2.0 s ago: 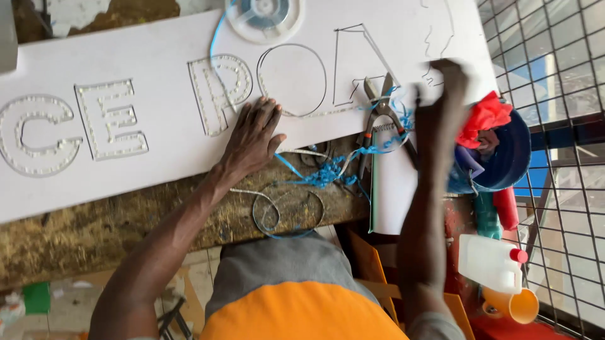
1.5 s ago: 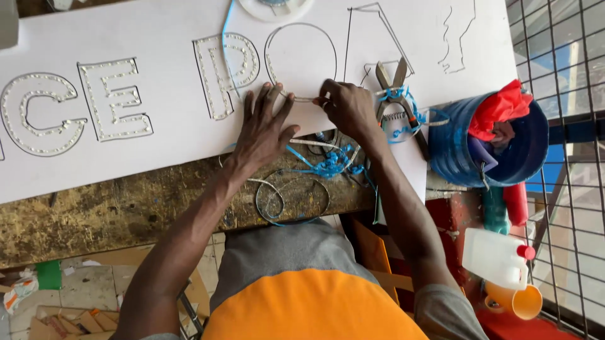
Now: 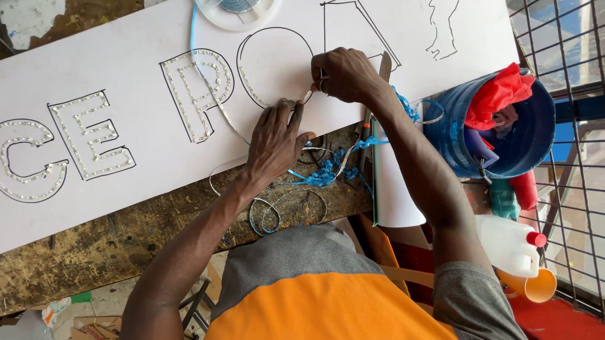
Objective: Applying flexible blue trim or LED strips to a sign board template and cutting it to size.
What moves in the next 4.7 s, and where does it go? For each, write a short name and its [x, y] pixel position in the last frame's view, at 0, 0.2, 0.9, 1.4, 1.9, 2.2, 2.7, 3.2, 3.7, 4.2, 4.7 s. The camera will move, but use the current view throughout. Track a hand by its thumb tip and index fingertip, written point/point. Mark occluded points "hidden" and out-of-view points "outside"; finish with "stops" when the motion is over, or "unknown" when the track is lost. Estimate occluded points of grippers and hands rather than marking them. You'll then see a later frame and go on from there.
white LED strip with blue backing: [307, 96] [310, 91] [311, 82] [320, 60] [310, 57] [310, 62] [312, 62] [309, 61] [307, 50] [301, 45] [291, 37]
curly blue backing tape: [333, 168] [333, 168] [333, 168] [354, 147] [360, 76] [365, 8] [365, 8] [365, 8] [365, 8] [365, 8] outside
left hand: [315, 133]/[300, 103] [323, 128]/[306, 94] [322, 120]/[311, 89] [314, 106]/[310, 86] [308, 89]/[305, 75] [322, 42]/[308, 34] [314, 37]/[299, 25] [302, 17]/[307, 18] [305, 31]/outside [295, 30]/outside [282, 24]/outside
right hand: [314, 86]/[321, 82] [320, 78]/[319, 77] [309, 64]/[318, 65] [344, 19]/[337, 13] unknown

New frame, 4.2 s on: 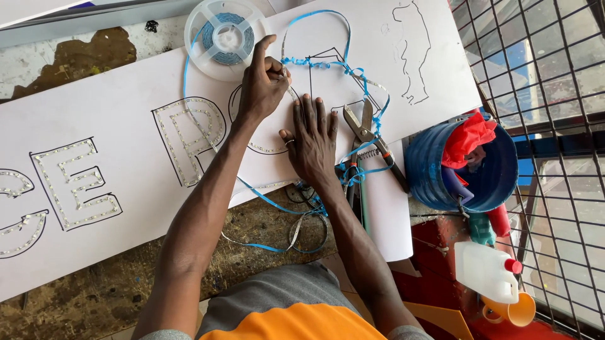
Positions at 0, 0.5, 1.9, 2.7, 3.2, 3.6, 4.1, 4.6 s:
white LED strip with blue backing: [292, 93] [282, 85] [249, 80] [236, 86] [233, 93] [229, 92] [214, 110] [212, 107]
curly blue backing tape: [338, 65] [326, 70] [293, 77] [278, 73] [273, 73] [272, 73] [259, 128] [308, 149]
left hand: [286, 79]/[277, 39] [273, 73]/[264, 44] [227, 78]/[210, 52] [215, 90]/[199, 73] [220, 102]/[207, 89] [209, 101]/[198, 89] [164, 139]/[160, 129] [120, 143]/[109, 115]
right hand: [283, 131]/[297, 101] [283, 122]/[293, 93] [258, 107]/[272, 77] [259, 103]/[258, 80] [253, 103]/[248, 84] [253, 104]/[243, 87] [259, 110]/[245, 88] [267, 170]/[241, 146]

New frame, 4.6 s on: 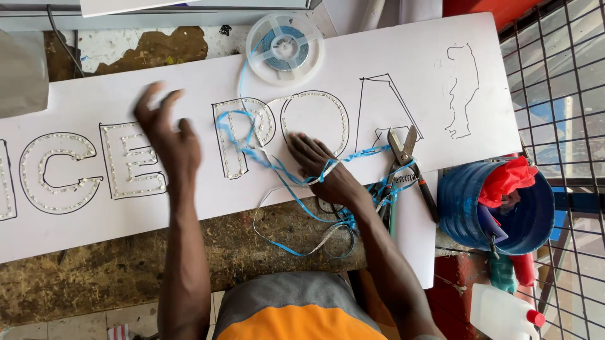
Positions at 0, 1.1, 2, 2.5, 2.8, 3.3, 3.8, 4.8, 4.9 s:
white LED strip with blue backing: [269, 106] [287, 104] [283, 118] [288, 149] [283, 126] [291, 123] [292, 121] [295, 128] [294, 128]
left hand: [186, 123]/[186, 96] [275, 114]/[276, 112] [282, 131]/[285, 130] [292, 161]/[300, 159] [276, 114]/[279, 113] [288, 115]/[284, 113] [287, 116]/[286, 115] [292, 121]/[285, 113] [295, 124]/[285, 113]
right hand: [306, 173]/[288, 146] [313, 110]/[296, 99] [302, 115]/[284, 115] [294, 138]/[287, 123] [291, 139]/[288, 127] [303, 133]/[299, 125] [302, 132]/[299, 126] [301, 144]/[294, 132] [300, 146]/[294, 138]

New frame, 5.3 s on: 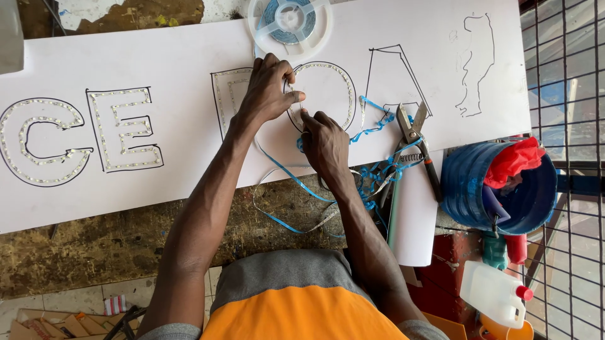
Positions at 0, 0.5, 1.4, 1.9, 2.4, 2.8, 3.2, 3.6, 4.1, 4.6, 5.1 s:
white LED strip with blue backing: [300, 104] [305, 116] [309, 127] [313, 128] [314, 129] [323, 130] [329, 129] [336, 129] [340, 124] [344, 119] [357, 115]
clear plastic strip reel: [290, 18] [286, 25] [279, 27] stops
curly blue backing tape: [370, 129] [370, 129] [370, 129] [370, 129] [370, 129] [370, 129] [370, 129] [370, 129] [370, 129] [370, 129] [446, 133]
left hand: [301, 99]/[290, 84] [299, 117]/[305, 105] [306, 135]/[307, 110] [307, 134]/[308, 110] [310, 141]/[311, 112] [316, 146]/[311, 114] [317, 152]/[316, 119] [324, 154]/[322, 123] [331, 155]/[328, 123] [338, 150]/[333, 122] [328, 142]/[332, 120]
right hand: [309, 132]/[302, 114] [315, 135]/[309, 119] [318, 147]/[316, 142] [319, 145]/[317, 142] [325, 144]/[323, 139] [335, 144]/[332, 132] [344, 143]/[341, 137] [354, 136]/[351, 133] [356, 126]/[355, 122] [360, 118]/[358, 115] [486, 78]/[531, 54]

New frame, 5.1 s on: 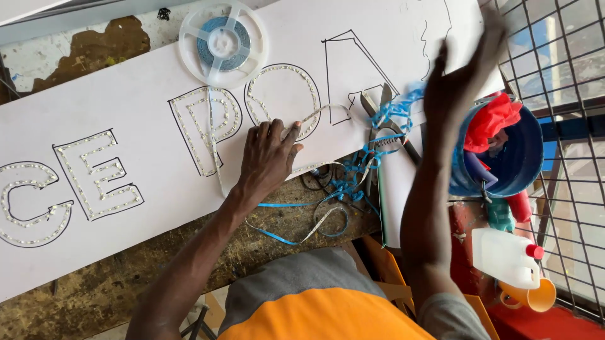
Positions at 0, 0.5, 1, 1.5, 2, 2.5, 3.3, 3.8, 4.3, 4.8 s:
white LED strip with blue backing: [320, 110] [312, 119] [311, 108] [306, 105] [306, 97] [301, 86] [296, 82] [294, 83] [290, 77] [288, 72]
curly blue backing tape: [388, 118] [396, 102] [396, 102] [396, 102] [396, 102] [396, 102] [396, 102] [351, 67] [347, 73] [343, 77]
left hand: [298, 144]/[297, 121] [300, 123]/[303, 120] [301, 124]/[295, 115] [305, 135]/[305, 117] [302, 125]/[307, 109] [298, 130]/[305, 110] [296, 79]/[296, 50] [288, 68]/[283, 46] [283, 65]/[274, 39] [280, 61]/[260, 30]
right hand: [437, 46]/[472, 13] [329, 124]/[324, 117] [323, 101]/[317, 98] [317, 93]/[306, 89] [315, 91]/[304, 90] [307, 60]/[297, 68] [297, 68]/[293, 59] [309, 104]/[299, 89] [293, 110]/[295, 83] [295, 104]/[294, 78]

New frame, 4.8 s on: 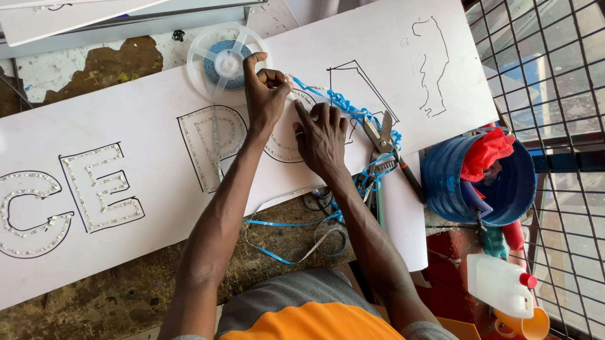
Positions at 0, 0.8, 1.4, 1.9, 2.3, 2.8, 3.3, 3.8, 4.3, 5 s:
white LED strip with blue backing: [293, 95] [286, 95] [296, 100] [293, 101] [302, 109] [268, 95] [273, 91] [265, 96] [271, 95] [276, 96]
metal snips with black and orange handles: [384, 145] [384, 145] [390, 153] [379, 167] [362, 163] [404, 119] stops
curly blue backing tape: [348, 106] [351, 111] [345, 109] [358, 116] [300, 125] [208, 107] [204, 114] [245, 130] [253, 143] [258, 143]
left hand: [286, 85]/[270, 57] [276, 96]/[274, 70] [286, 100]/[293, 90] [359, 113]/[360, 118] [296, 95]/[303, 98] [140, 78]/[133, 70] [269, 94]/[275, 79] [253, 88]/[257, 91] [262, 90]/[259, 97] [258, 95]/[255, 102]
right hand: [299, 126]/[299, 102] [301, 123]/[294, 104] [373, 159]/[400, 126] [361, 169]/[387, 131] [374, 174]/[369, 141] [382, 120]/[387, 101] [281, 108]/[279, 99] [280, 102]/[277, 98] [284, 101]/[279, 97] [301, 107]/[291, 100]

